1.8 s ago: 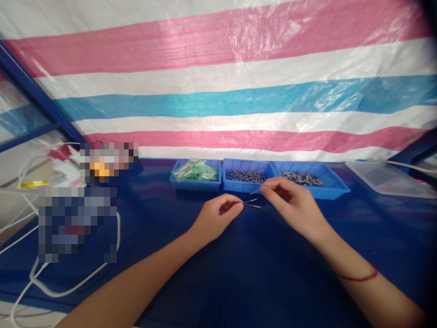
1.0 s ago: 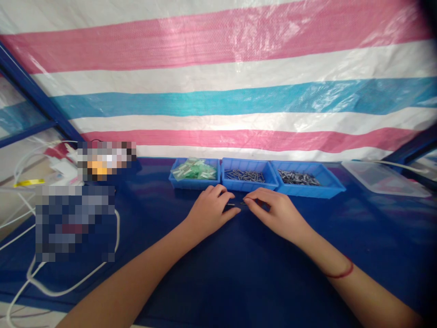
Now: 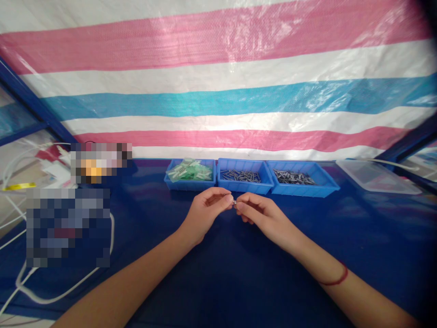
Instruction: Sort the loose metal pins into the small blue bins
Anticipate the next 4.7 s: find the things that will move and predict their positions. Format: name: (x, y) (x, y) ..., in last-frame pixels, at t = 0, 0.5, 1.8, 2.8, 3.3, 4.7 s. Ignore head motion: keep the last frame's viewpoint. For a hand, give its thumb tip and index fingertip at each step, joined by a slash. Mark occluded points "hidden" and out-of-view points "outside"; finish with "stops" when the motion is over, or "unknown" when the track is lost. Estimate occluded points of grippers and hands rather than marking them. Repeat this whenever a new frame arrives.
thin metal pin: (245, 202) (245, 202) (245, 202) (235, 200) (238, 200) hidden
left hand: (233, 197)/(231, 195) (234, 199)/(231, 195) (240, 208)/(239, 209) (233, 197)/(233, 194) (233, 198)/(234, 194) (246, 215)/(244, 217)
right hand: (236, 205)/(236, 213) (239, 204)/(243, 205) (266, 183)/(263, 181) (237, 204)/(232, 204) (238, 204)/(239, 204) (267, 186)/(261, 186)

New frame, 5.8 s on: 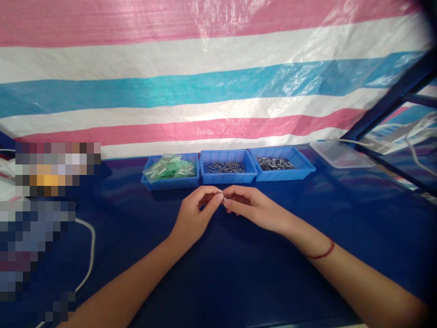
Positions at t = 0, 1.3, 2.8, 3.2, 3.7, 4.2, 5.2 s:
small blue plastic bin: (171, 175) (171, 175) (171, 175) (172, 173) (174, 183) (178, 217) (269, 226)
bunch of small green bags: (170, 168) (170, 168) (170, 168) (170, 166) (173, 173) (178, 210) (236, 218)
thin metal pin: (224, 197) (251, 165) hidden hidden hidden hidden hidden
left hand: (221, 197)/(222, 195) (222, 199)/(223, 198) (249, 237)/(248, 208) (185, 185)/(181, 176) (179, 194)/(180, 189) (192, 243)/(183, 204) (234, 221)/(220, 187)
right hand: (223, 203)/(219, 205) (260, 163)/(257, 171) (215, 229)/(206, 227) (213, 243)/(227, 247) unknown

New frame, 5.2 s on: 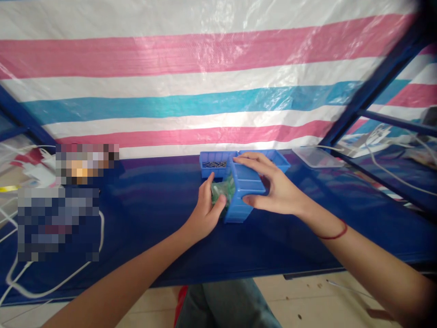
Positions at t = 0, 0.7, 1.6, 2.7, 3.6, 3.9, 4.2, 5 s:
small blue plastic bin: (242, 191) (277, 160) (173, 166) stops
small blue plastic bin: (218, 164) (218, 164) (218, 164) (218, 164) (229, 143) (252, 170) (243, 180) (227, 168)
bunch of small green bags: (223, 190) (238, 197) (224, 204) (223, 193) (231, 199) (228, 201) (225, 198) (225, 198)
batch of thin metal pins: (216, 164) (216, 164) (216, 164) (216, 164) (238, 169) (250, 172) (240, 189) (221, 200)
left hand: (222, 196)/(213, 174) (237, 207)/(229, 180) (169, 176)/(177, 173) (220, 203)/(214, 181) (218, 203)/(218, 185) (214, 193)/(216, 179) (209, 187)/(210, 173) (227, 209)/(224, 187)
right hand: (242, 199)/(232, 161) (269, 183)/(256, 139) (240, 223)/(232, 189) (229, 202)/(229, 182) (244, 153)/(239, 150) (275, 177)/(260, 175) (258, 191)/(259, 196) (222, 197)/(227, 194)

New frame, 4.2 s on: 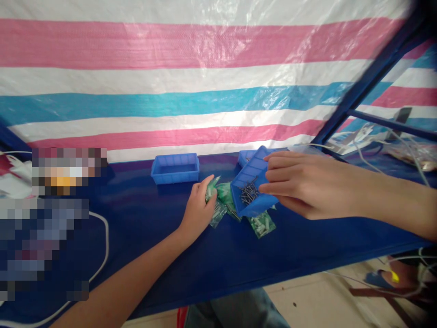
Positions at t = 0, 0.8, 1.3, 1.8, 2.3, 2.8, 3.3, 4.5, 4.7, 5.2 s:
small blue plastic bin: (255, 184) (236, 172) (243, 133) (224, 148) (218, 159) (219, 159) (219, 159) (225, 160) (226, 160) (210, 166)
small blue plastic bin: (247, 157) (247, 157) (247, 157) (247, 157) (247, 157) (247, 157) (247, 157) (247, 157) (247, 157) (271, 160)
batch of thin metal pins: (250, 193) (231, 206) stops
left hand: (215, 191)/(214, 176) (235, 214)/(230, 191) (227, 202)/(221, 181) (217, 192)/(211, 183) (219, 193)/(212, 185) (180, 175)/(179, 173) (180, 174)/(180, 171) (191, 174)/(190, 173) (191, 174)/(190, 171) (205, 214)/(201, 190)
right hand: (274, 196)/(274, 202) (234, 203)/(240, 200) (252, 132)/(252, 130) (240, 154)/(238, 155) (234, 165)/(232, 165) (210, 180)/(204, 181) (201, 181)/(200, 184) (229, 171)/(222, 171) (228, 171)/(220, 169) (279, 156)/(282, 160)

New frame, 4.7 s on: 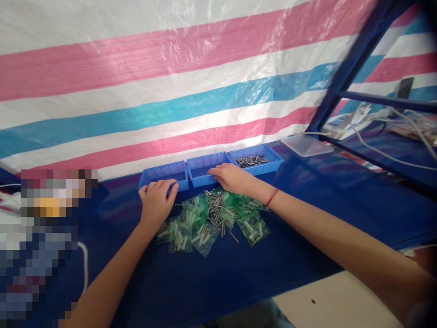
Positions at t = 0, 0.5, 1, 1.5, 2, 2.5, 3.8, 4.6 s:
small blue plastic bin: (208, 169) (188, 179) stops
small blue plastic bin: (255, 160) (256, 161) (272, 159) (210, 191) (201, 194) (205, 192) (207, 193) (225, 175)
bunch of small green bags: (216, 220) (223, 216) (227, 215) (234, 216) stops
batch of shiny metal pins: (252, 160) (253, 161) (271, 160) (211, 193) (208, 198) (209, 199) (211, 207) (214, 207)
left hand: (177, 186)/(177, 183) (193, 228)/(188, 203) (210, 239)/(200, 203) (216, 239)/(196, 194) (218, 238)/(200, 196) (218, 232)/(201, 194) (223, 227)/(220, 201) (224, 228)/(218, 200)
right hand: (215, 178)/(208, 176) (269, 153)/(273, 157) (294, 134)/(300, 141) (211, 157)/(218, 157) (195, 162)/(201, 158) (199, 159)/(205, 154) (193, 161)/(197, 157) (213, 146)/(219, 137)

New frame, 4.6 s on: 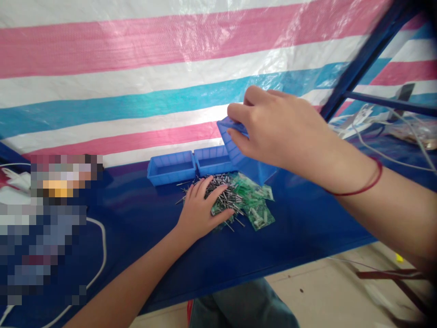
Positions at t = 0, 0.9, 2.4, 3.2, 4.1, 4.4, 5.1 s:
small blue plastic bin: (247, 151) (257, 148) (261, 150) stops
bunch of small green bags: (240, 201) (240, 201) (234, 197) (225, 206) (228, 202) stops
batch of shiny metal pins: (220, 194) (220, 194) (210, 186) (216, 195) (225, 189) stops
small bunch of metal pins: hidden hidden (182, 248) (200, 236) (190, 243) (188, 245) (196, 246)
left hand: (231, 212)/(225, 187) (229, 212)/(222, 186) (185, 187)/(195, 178) (198, 247)/(197, 227) (185, 249)/(172, 226) (178, 262)/(181, 247) (186, 252)/(192, 244)
right hand: (232, 128)/(235, 122) (276, 139)/(274, 140) (202, 208)/(200, 192) (213, 193)/(212, 187) (237, 171)/(234, 171) (215, 227)/(210, 217) (203, 249)/(203, 248)

